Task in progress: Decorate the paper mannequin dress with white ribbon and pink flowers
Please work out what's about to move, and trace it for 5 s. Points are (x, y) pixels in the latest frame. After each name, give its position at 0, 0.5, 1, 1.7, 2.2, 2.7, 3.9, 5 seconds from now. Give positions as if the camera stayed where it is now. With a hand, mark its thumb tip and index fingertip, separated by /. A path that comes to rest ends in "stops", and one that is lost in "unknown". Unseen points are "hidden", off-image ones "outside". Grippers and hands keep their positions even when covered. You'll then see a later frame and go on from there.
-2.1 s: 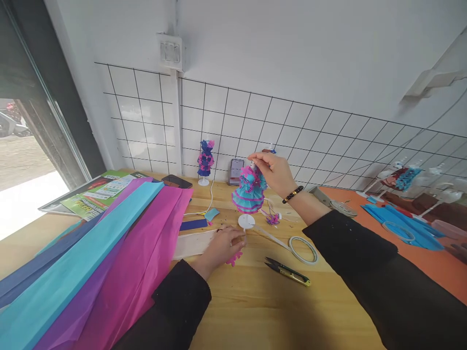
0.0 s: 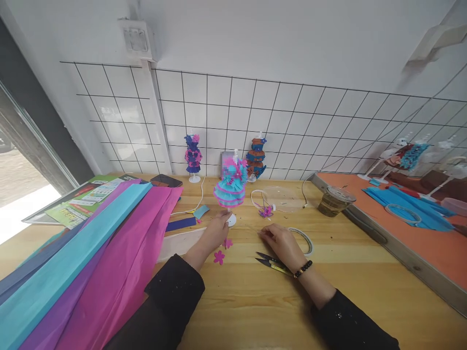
thin roll of white tape: (300, 242) (300, 242) (300, 242) (300, 242) (300, 242) (300, 242) (300, 242) (291, 236)
left hand: (226, 222)/(234, 213) (224, 225)/(233, 221) (215, 220)/(222, 221) (205, 225)/(210, 228) (219, 226)/(225, 222) (229, 231)/(234, 231) (252, 241)/(258, 238) (257, 244)/(267, 243)
right hand: (263, 234)/(262, 237) (267, 230)/(264, 229) (269, 230)/(265, 229) (272, 230)/(265, 229) (273, 229)/(266, 229) (272, 231)/(266, 225) (275, 236)/(265, 225) (281, 240)/(286, 241)

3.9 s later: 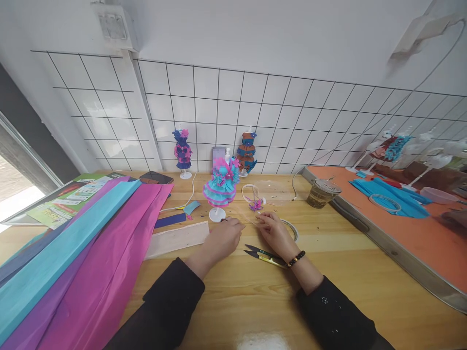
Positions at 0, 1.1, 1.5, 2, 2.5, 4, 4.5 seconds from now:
thin roll of white tape: (287, 230) (281, 229) (279, 229) (270, 227) (269, 229) hidden (286, 223)
wide pale pink paper strip: (178, 239) (178, 239) (178, 239) (178, 239) (178, 239) (178, 239) (189, 237)
left hand: (240, 234)/(247, 231) (246, 237)/(256, 236) (249, 237)/(257, 234) (251, 238)/(258, 234) (255, 235)/(261, 226) (266, 253)/(273, 259) (194, 228)/(202, 224)
right hand: (264, 228)/(254, 219) (270, 232)/(274, 233) (271, 237)/(274, 240) (267, 237)/(270, 241) (260, 235)/(274, 242) unknown

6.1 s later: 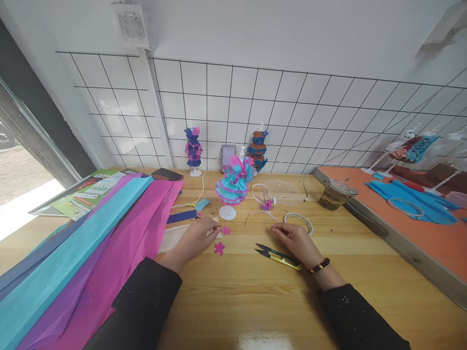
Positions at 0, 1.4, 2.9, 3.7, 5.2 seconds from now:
left hand: (219, 228)/(221, 229) (232, 220)/(235, 212) (230, 212)/(230, 214) (233, 212)/(233, 215) (231, 210)/(234, 212)
right hand: (274, 230)/(271, 232) (270, 228)/(279, 243) (272, 227)/(282, 242) (273, 227)/(280, 243) (244, 203)/(234, 200)

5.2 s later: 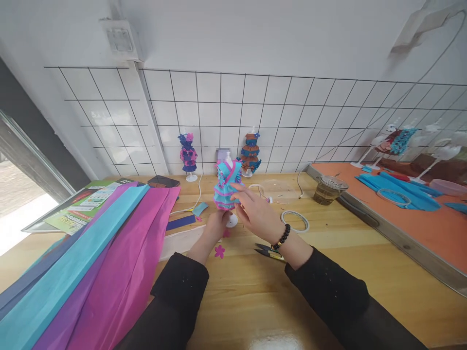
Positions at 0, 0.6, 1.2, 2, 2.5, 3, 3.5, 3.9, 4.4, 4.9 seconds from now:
narrow white ribbon strip: hidden hidden hidden hidden hidden hidden hidden (246, 223) (251, 250) (250, 242)
left hand: (229, 213)/(232, 214) (228, 212)/(232, 213) (229, 213)/(233, 215) (219, 217)/(225, 211) (210, 216)/(212, 212) (216, 224)/(219, 222) (227, 232)/(232, 237) (235, 235)/(238, 239) (251, 250)/(253, 248) (250, 250)/(248, 242)
right hand: (240, 205)/(230, 202) (234, 201)/(224, 194) (238, 208)/(227, 201) (296, 236)/(289, 235) (306, 235)/(300, 234) (293, 232)/(287, 231) (247, 224)/(249, 228) (245, 227)/(247, 233) (247, 261)/(237, 265) (258, 239)/(261, 254)

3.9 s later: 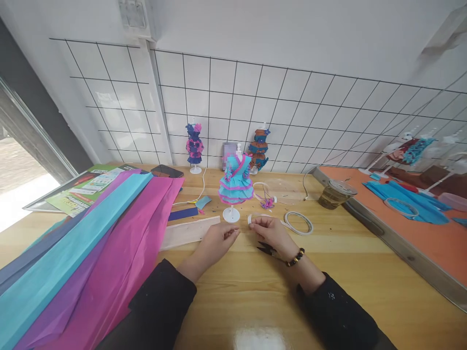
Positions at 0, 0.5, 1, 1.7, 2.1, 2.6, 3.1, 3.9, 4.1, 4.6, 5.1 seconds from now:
narrow white ribbon strip: (250, 221) (255, 248) (254, 240) (250, 256) (248, 254) (242, 259) (241, 267) stops
left hand: (239, 232)/(242, 236) (256, 248)/(257, 246) (254, 248)/(252, 240) (260, 244)/(259, 259) (261, 244)/(263, 247) (259, 246)/(261, 246) (260, 252)/(262, 253) (260, 248)/(257, 242) (261, 245)/(259, 244) (262, 245)/(259, 249) (259, 240)/(255, 240)
right hand: (249, 225)/(251, 231) (250, 259)/(240, 261) (263, 237)/(264, 253) (258, 243)/(259, 257) (253, 251)/(256, 264) (260, 247)/(256, 246) (261, 246)/(257, 251) (261, 244)/(259, 250) (261, 243)/(259, 250) (261, 241)/(257, 248) (281, 235)/(274, 233)

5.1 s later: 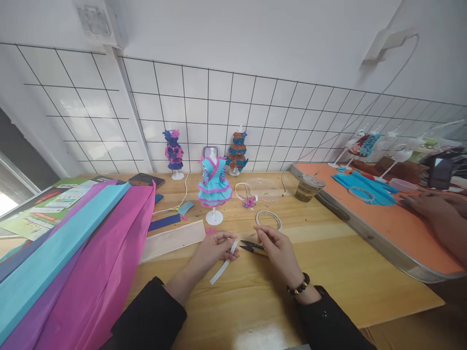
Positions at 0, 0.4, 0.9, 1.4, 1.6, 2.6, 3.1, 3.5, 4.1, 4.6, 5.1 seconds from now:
black and yellow thread snips: (256, 248) (259, 254) (256, 250) (251, 251) (251, 250) (251, 253) (250, 253) (251, 255) (251, 259) (250, 259) (252, 269)
narrow white ribbon strip: (225, 264) (226, 267) (222, 271) (218, 274) (218, 274) (219, 275) (218, 276) (219, 276) (224, 275) stops
left hand: (238, 239)/(236, 239) (238, 245)/(236, 236) (239, 251)/(241, 240) (239, 253)/(242, 243) (240, 253)/(243, 243) (239, 256)/(242, 242) (237, 258)/(241, 243) (239, 258)/(243, 243) (234, 246)/(240, 244) (229, 241)/(231, 244) (236, 244)/(238, 231)
right hand: (259, 232)/(253, 231) (269, 262)/(256, 256) (255, 254)/(252, 252) (250, 254)/(248, 255) (250, 252)/(247, 254) (250, 255)/(248, 255) (249, 256)/(247, 257) (249, 254)/(246, 266) (251, 263)/(248, 260) (249, 263)/(247, 260) (253, 274)/(248, 265)

